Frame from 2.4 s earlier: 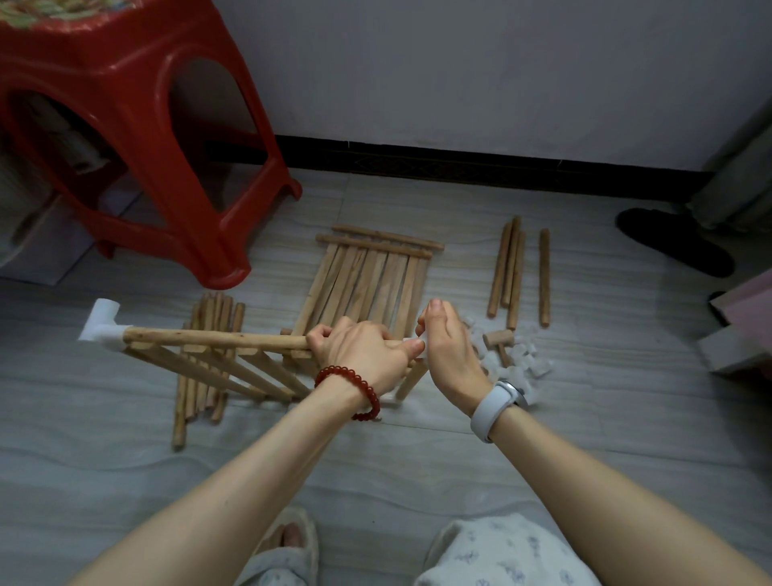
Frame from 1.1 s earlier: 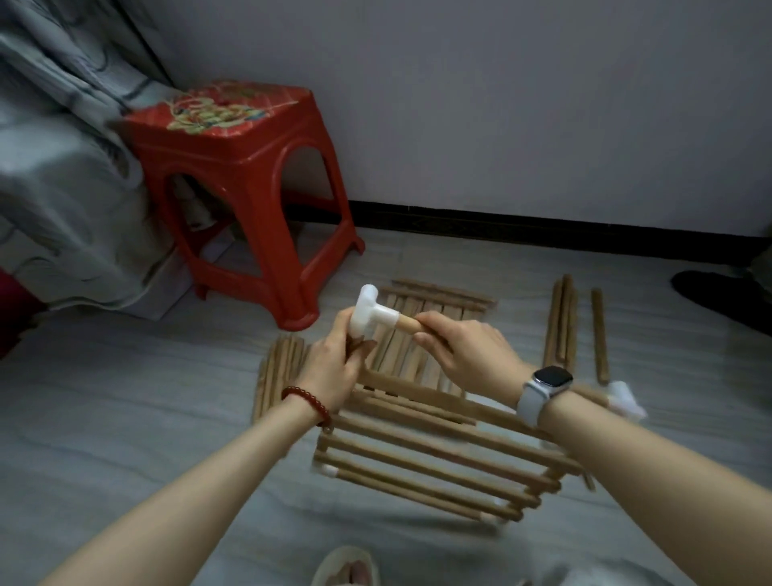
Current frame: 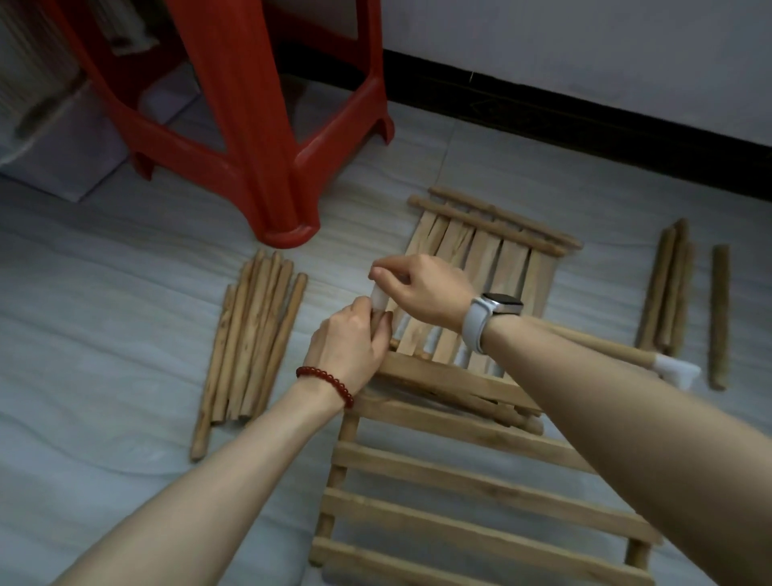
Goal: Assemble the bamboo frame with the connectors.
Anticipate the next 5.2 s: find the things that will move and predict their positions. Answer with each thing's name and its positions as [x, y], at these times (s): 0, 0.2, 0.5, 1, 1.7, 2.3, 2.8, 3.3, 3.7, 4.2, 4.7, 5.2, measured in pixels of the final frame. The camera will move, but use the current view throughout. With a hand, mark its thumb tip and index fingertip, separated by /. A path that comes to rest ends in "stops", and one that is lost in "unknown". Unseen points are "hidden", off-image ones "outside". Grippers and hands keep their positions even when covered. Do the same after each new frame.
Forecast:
slatted bamboo frame with corner connectors: [489, 471] [487, 470] [491, 463] [537, 471] outside outside outside [565, 581] [548, 580] outside [578, 559] outside
white plastic corner connector: [679, 371] [671, 371] [668, 369] outside outside outside outside outside outside outside outside hidden
left hand: [385, 311]/[373, 323] [388, 314]/[376, 328] [393, 316]/[384, 329] [515, 249]/[496, 273] outside outside outside outside outside outside outside unknown
right hand: [373, 264]/[364, 271] [379, 268]/[370, 272] [379, 269]/[370, 276] [528, 165]/[497, 180] outside outside outside outside outside outside outside unknown

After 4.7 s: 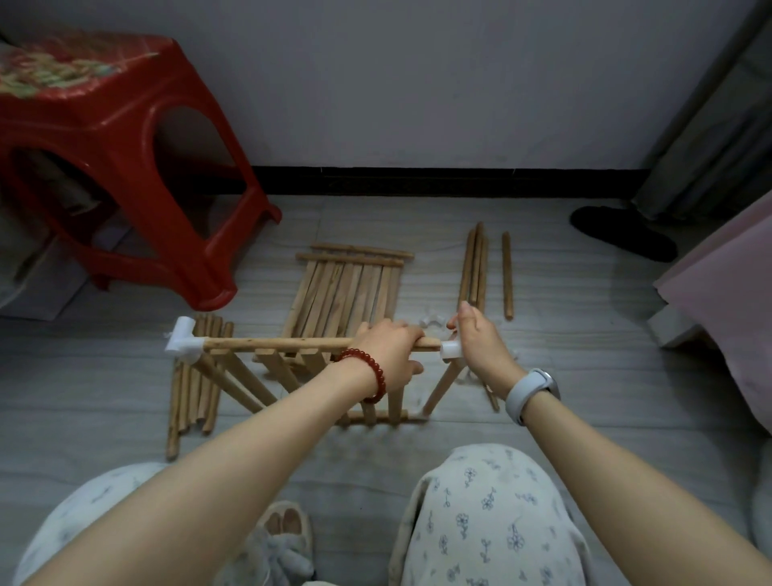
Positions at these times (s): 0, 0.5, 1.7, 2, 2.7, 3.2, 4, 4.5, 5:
slatted bamboo frame with corner connectors: [316, 369] [330, 355] [266, 367] [321, 366] [300, 360] [337, 342] [345, 387] [349, 380] [355, 389]
white plastic corner connector: [454, 348] [403, 238] [409, 271] [471, 328] [468, 312] [471, 335] [455, 453] [460, 460] [471, 465]
left hand: [427, 355]/[423, 342] [363, 277]/[374, 260] [389, 294]/[385, 292] [456, 331]/[450, 322] [426, 335]/[420, 321] [429, 360]/[433, 339] [443, 442]/[443, 425] [454, 432]/[451, 415] [470, 435]/[465, 419]
right hand: [462, 300]/[447, 323] [414, 249]/[401, 259] [382, 266]/[400, 290] [464, 310]/[462, 331] [452, 303]/[457, 322] [455, 332]/[453, 341] [450, 438]/[447, 447] [452, 439]/[449, 450] [467, 445]/[463, 456]

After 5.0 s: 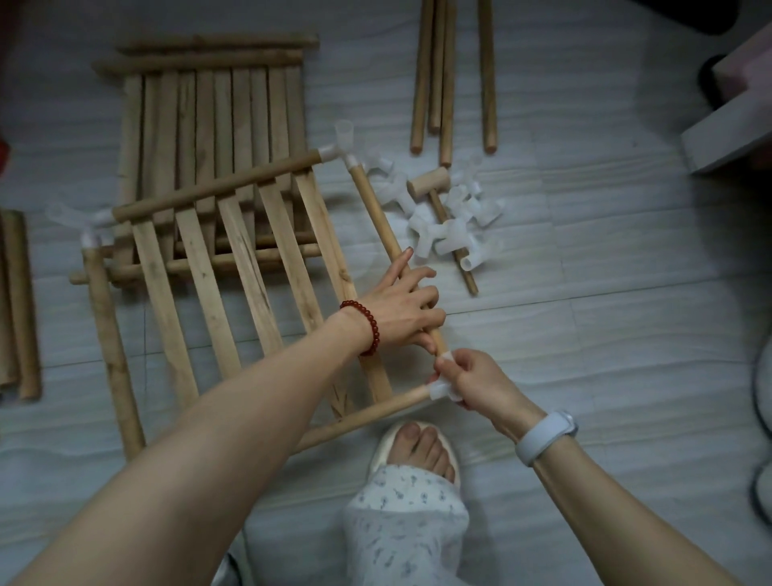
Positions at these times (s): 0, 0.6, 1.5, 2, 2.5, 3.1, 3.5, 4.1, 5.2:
slatted bamboo frame with corner connectors: [256, 302] [256, 285] [266, 304] [259, 306] [267, 300] [234, 287] outside outside outside
white plastic corner connector: [444, 383] [495, 367] [476, 345] [474, 356] [468, 349] [450, 215] [309, 153] [288, 113] hidden
left hand: [441, 343]/[431, 316] [443, 311]/[433, 287] [433, 363]/[433, 351] [443, 351]/[439, 338] [453, 319]/[436, 304] [392, 187]/[390, 173] [199, 224]/[216, 183] [155, 152]/[194, 83] unknown
right hand: [437, 357]/[432, 372] [477, 354]/[486, 357] [474, 341]/[482, 314] [469, 355]/[468, 336] [473, 337]/[468, 336] [475, 192]/[436, 182] [294, 84]/[282, 133] [292, 28]/[267, 63] unknown

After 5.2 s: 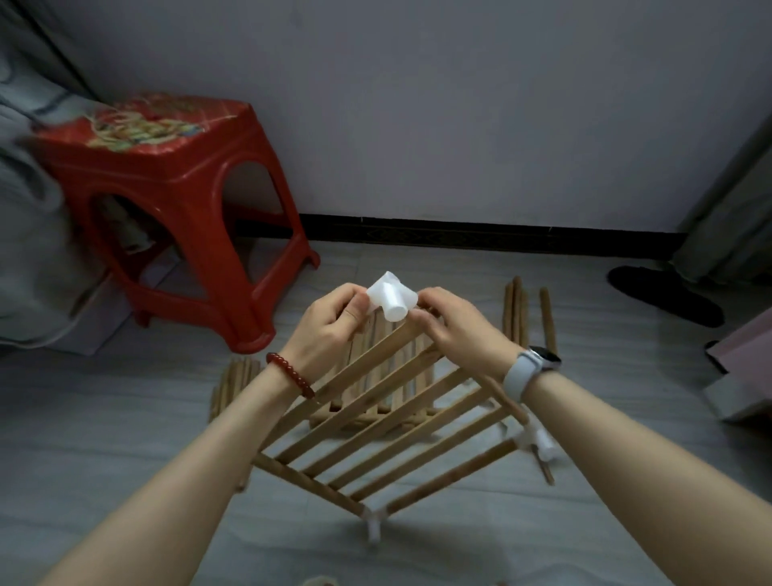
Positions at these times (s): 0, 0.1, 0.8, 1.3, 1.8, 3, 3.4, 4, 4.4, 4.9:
slatted bamboo frame with corner connectors: [386, 417] [384, 415] [398, 449] [422, 483] [437, 511] [401, 544] [388, 548] [417, 533] [421, 546] [474, 525]
white plastic corner connector: [391, 296] [376, 306] [280, 380] [300, 416] [317, 439] hidden hidden [315, 490] [325, 466] [350, 460]
left hand: [366, 292]/[375, 312] [359, 286]/[371, 303] [280, 373]/[291, 368] [283, 395]/[295, 404] [303, 408]/[325, 411] [296, 441]/[316, 460] [320, 440]/[321, 447] [296, 468]/[299, 491] [306, 438]/[311, 460] [338, 431]/[337, 472]
right hand: [410, 307]/[406, 310] [392, 308]/[393, 308] [306, 384]/[327, 376] [311, 429]/[331, 413] [329, 447]/[352, 431] [327, 499]/[348, 491] [325, 504]/[345, 490] [332, 486]/[358, 481] [333, 504]/[358, 499] [364, 475]/[390, 473]

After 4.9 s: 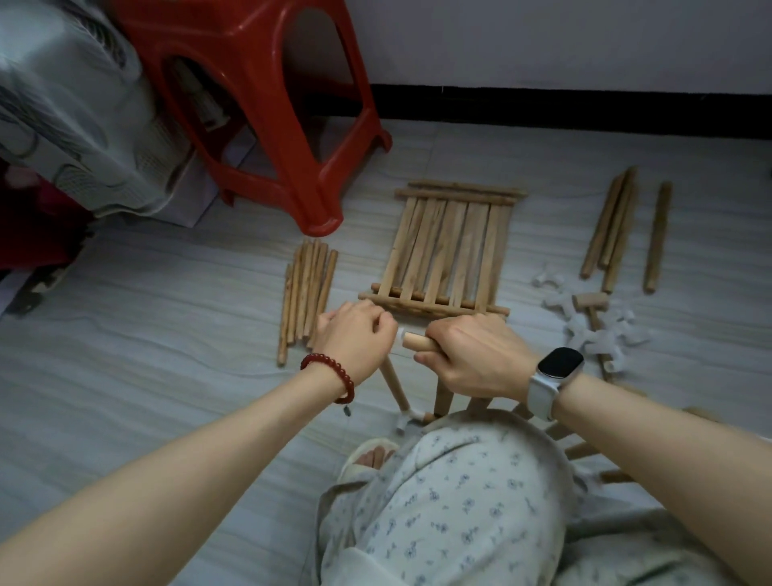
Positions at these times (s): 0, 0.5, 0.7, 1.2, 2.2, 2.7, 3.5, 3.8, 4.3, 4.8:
slatted bamboo frame with corner connectors: [513, 411] [549, 438] [551, 443] [551, 457] [572, 470] [589, 379] [559, 325] [546, 338] [506, 361] [491, 372]
white plastic corner connector: [397, 335] hidden hidden hidden hidden [466, 261] [393, 71] [405, 146] [412, 243] [408, 271]
left hand: [387, 307]/[383, 342] [403, 295]/[393, 348] [402, 296]/[391, 350] [417, 302]/[409, 359] [433, 319]/[425, 361] [458, 232]/[475, 260] [364, 100]/[394, 111] [388, 161]/[409, 169] [404, 256]/[414, 262] [404, 294]/[397, 281]
right hand: [408, 349]/[434, 352] [410, 361]/[438, 362] [408, 362]/[434, 365] [407, 384]/[430, 389] [440, 390]/[462, 396] [504, 282]/[523, 297] [557, 138]/[560, 86] [545, 171]/[530, 135] [482, 256]/[474, 242] [453, 278]/[456, 272]

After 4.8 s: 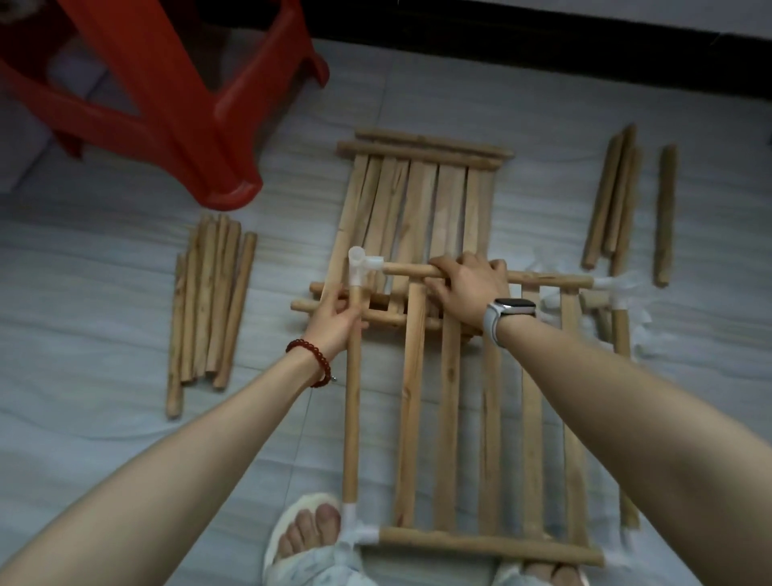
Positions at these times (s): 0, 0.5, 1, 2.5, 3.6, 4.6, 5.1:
slatted bamboo frame with corner connectors: [489, 411] [494, 398] [523, 399] [651, 501] [699, 556] outside [375, 393]
white plastic corner connector: [362, 263] [376, 252] [385, 239] [404, 327] [456, 396] [483, 347] [737, 186]
left hand: [358, 301]/[346, 278] [387, 253]/[394, 239] [390, 239]/[398, 219] [373, 253]/[394, 287] [440, 298]/[444, 358] [502, 169]/[517, 269] [679, 172]/[638, 142]
right hand: [428, 274]/[429, 262] [402, 261]/[404, 240] [426, 248]/[436, 243] [470, 364]/[483, 361] [518, 437]/[523, 418] [567, 420]/[554, 396] outside/[704, 202]

